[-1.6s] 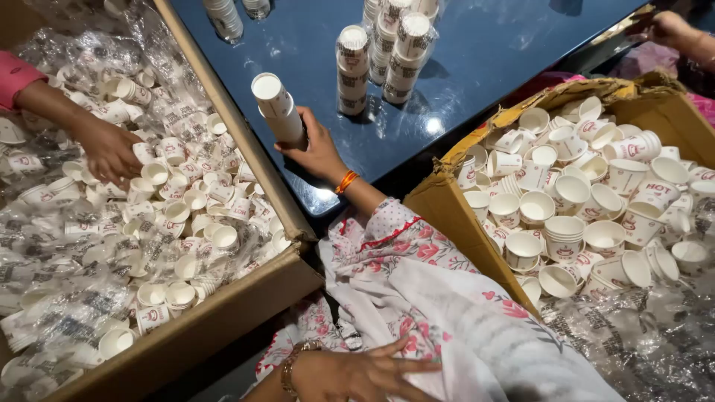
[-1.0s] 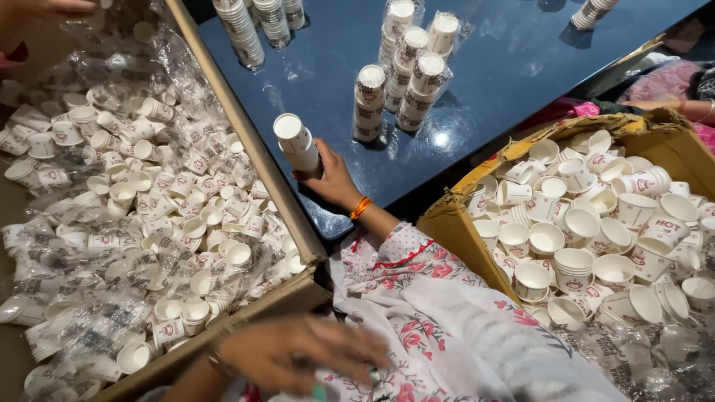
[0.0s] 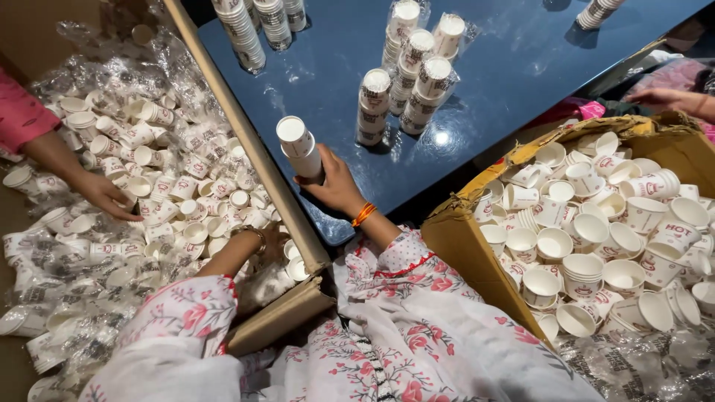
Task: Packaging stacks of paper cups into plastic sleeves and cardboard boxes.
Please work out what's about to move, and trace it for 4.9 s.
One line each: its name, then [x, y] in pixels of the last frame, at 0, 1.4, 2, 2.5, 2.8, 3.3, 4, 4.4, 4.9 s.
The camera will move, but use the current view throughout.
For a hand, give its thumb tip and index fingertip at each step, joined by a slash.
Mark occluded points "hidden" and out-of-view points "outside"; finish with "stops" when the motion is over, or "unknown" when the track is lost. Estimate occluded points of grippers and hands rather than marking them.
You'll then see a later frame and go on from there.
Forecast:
tall stack of white paper cups: [301, 151] [313, 132] stops
clear printed plastic sleeve: hidden [317, 217] [383, 154] [275, 205] [275, 189] [292, 219] [339, 236] [307, 246] [316, 239]
left hand: [285, 226]/[284, 212] [317, 188]/[323, 187] [310, 166]/[324, 179] [337, 191]/[346, 173] [337, 186]/[338, 179] [339, 190]/[348, 174] [347, 189]/[358, 173] [347, 188]/[350, 179] [343, 174]/[345, 180]
right hand: [295, 180]/[306, 148] [327, 174]/[324, 136] [463, 134]/[463, 134] [347, 188]/[349, 181] [349, 193]/[356, 185] [363, 183]/[367, 176] [365, 184]/[356, 182] [353, 196]/[351, 186] [363, 188]/[362, 181]

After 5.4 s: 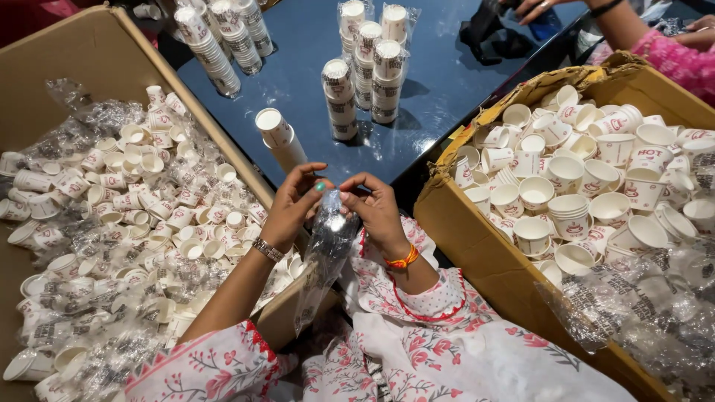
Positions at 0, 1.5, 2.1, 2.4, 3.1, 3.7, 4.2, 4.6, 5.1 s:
tall stack of white paper cups: [283, 142] [283, 142] [283, 142] [283, 142] [283, 142] [284, 165] [286, 166] [284, 154] [305, 143]
clear printed plastic sleeve: [324, 257] [344, 247] [367, 243] [333, 238] [350, 216] [266, 121] [236, 109] [263, 119] [304, 136]
left hand: [323, 185]/[324, 169] [305, 181]/[312, 189] [325, 197]/[328, 196] [319, 192]/[319, 190] [296, 175]/[299, 177] [257, 136]/[272, 139] [243, 132]/[257, 154] [258, 135]/[272, 146] [279, 148]/[272, 158]
right hand: [342, 195]/[342, 187] [343, 191]/[339, 190] [348, 191]/[344, 188] [353, 198]/[350, 194] [327, 167]/[322, 165] [287, 126]/[295, 150] [288, 130]/[291, 154] [297, 141]/[300, 151] [310, 166]/[315, 167]

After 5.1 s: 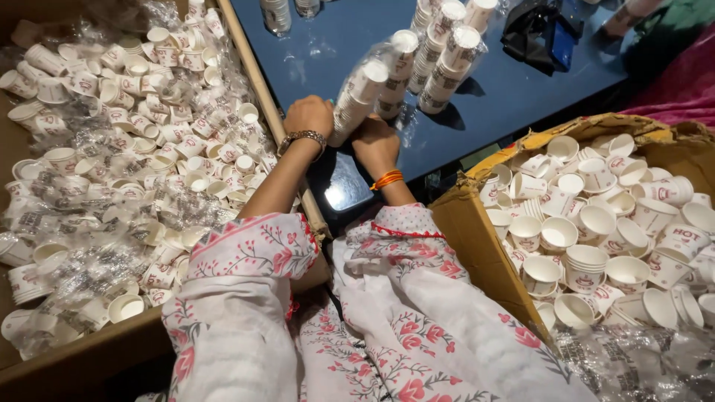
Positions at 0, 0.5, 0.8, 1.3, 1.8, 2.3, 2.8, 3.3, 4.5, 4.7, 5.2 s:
tall stack of white paper cups: [355, 103] [405, 110] [397, 109] [377, 147] [376, 152] [378, 157] [349, 177] [351, 173] [383, 102] [389, 97] [384, 96]
clear printed plastic sleeve: [359, 95] [424, 110] [409, 111] [379, 152] [376, 159] [378, 163] [346, 177] [346, 175] [381, 104] [388, 98] [383, 96]
left hand: [330, 100]/[318, 108] [360, 102]/[358, 110] [354, 85]/[351, 96] [356, 99]/[349, 107] [350, 98]/[342, 106] [355, 108]/[348, 113] [363, 129]/[349, 111] [359, 116]/[358, 118] [362, 113]/[358, 116] [362, 122]/[359, 121] [357, 122]/[355, 119]
right hand: [356, 127]/[359, 130] [355, 123]/[358, 120] [356, 120]/[356, 118] [365, 110]/[361, 111] [355, 113]/[358, 111] [364, 104]/[363, 109] [368, 107]/[367, 120] [381, 105]/[381, 103] [369, 130]/[396, 113] [371, 125]/[396, 112] [377, 124]/[408, 103]

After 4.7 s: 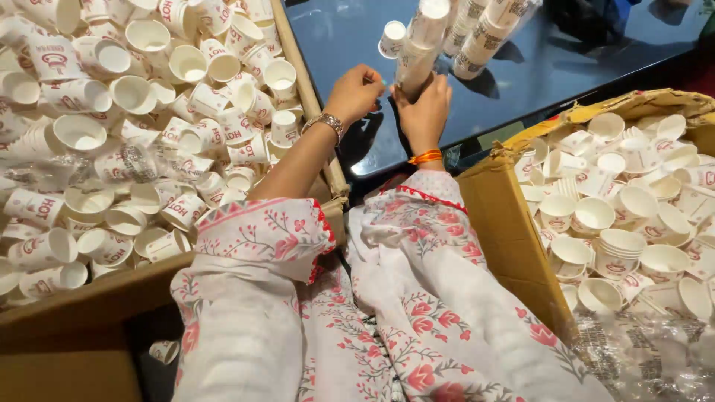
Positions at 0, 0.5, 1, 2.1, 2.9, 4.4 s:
tall stack of white paper cups: [420, 50] [422, 47] [464, 47] stops
clear printed plastic sleeve: [420, 50] [422, 47] [464, 47] stops
small white paper cup: [392, 39] [392, 39] [392, 39] [377, 71] [375, 83] [364, 103]
small white paper cup: [281, 80] [281, 80] [277, 76] [365, 42] [368, 76] [366, 94]
left hand: [381, 83]/[378, 83] [377, 83]/[374, 80] [280, 79]/[268, 50] [373, 58]/[374, 16] [363, 78]/[357, 39] [235, 129]/[203, 82]
right hand: [390, 88]/[419, 74] [397, 87]/[433, 65] [382, 93]/[391, 79] [358, 73]/[374, 38] [365, 88]/[367, 55] [352, 110]/[366, 57]

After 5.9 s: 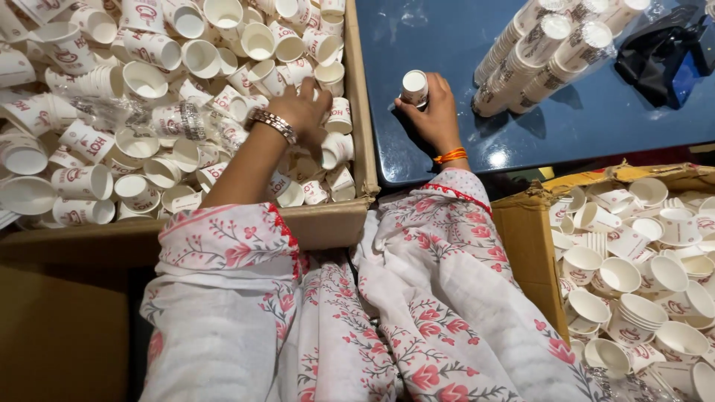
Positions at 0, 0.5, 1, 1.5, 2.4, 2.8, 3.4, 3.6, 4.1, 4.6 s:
short bunch of nested paper cups: hidden [328, 109] [350, 58] [372, 47] [431, 84] [408, 78] [417, 79] [415, 73] [419, 75] [425, 79]
handful of white paper cups with red print: hidden hidden hidden hidden hidden hidden hidden hidden [309, 16] [324, 19]
left hand: [319, 160]/[328, 99] [325, 135]/[330, 95] [363, 62]/[352, 40] [379, 67]/[368, 62] [374, 79]/[379, 62] [375, 84]/[376, 77] [315, 65]/[310, 24] [334, 93]/[328, 20] [344, 91]/[340, 27] [342, 63]/outside
right hand: [397, 101]/[417, 85] [401, 103]/[420, 89] [409, 99]/[435, 67] [372, 93]/[389, 41] [418, 92]/[444, 64] [405, 90]/[446, 35] [399, 85]/[417, 78] [396, 85]/[416, 76] [400, 89]/[423, 79] [405, 93]/[429, 83]

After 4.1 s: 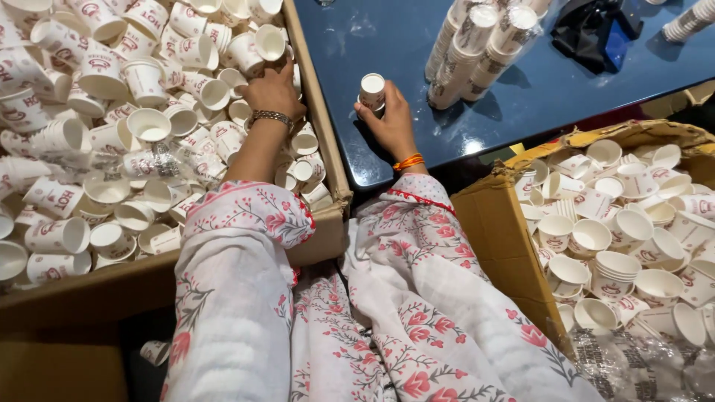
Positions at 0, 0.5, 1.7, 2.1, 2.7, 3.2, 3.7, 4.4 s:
small white paper cup: [371, 103] [378, 106] [386, 106] stops
handful of white paper cups with red print: [259, 49] [272, 51] [344, 83] [312, 87] [312, 102] [312, 82] [347, 76] [344, 82]
left hand: [305, 113]/[290, 55] [296, 89]/[257, 29] [354, 119]/[362, 66] [320, 120]/[331, 66] [320, 77]/[325, 66] [307, 50]/[315, 36] [332, 83]/[362, 52] [342, 71]/[343, 40]
right hand: [356, 104]/[377, 92] [362, 108]/[383, 95] [347, 96]/[337, 83] [318, 102]/[313, 91] [311, 125]/[310, 122] [313, 126]/[317, 125] [320, 131]/[340, 98] [350, 111]/[355, 93]

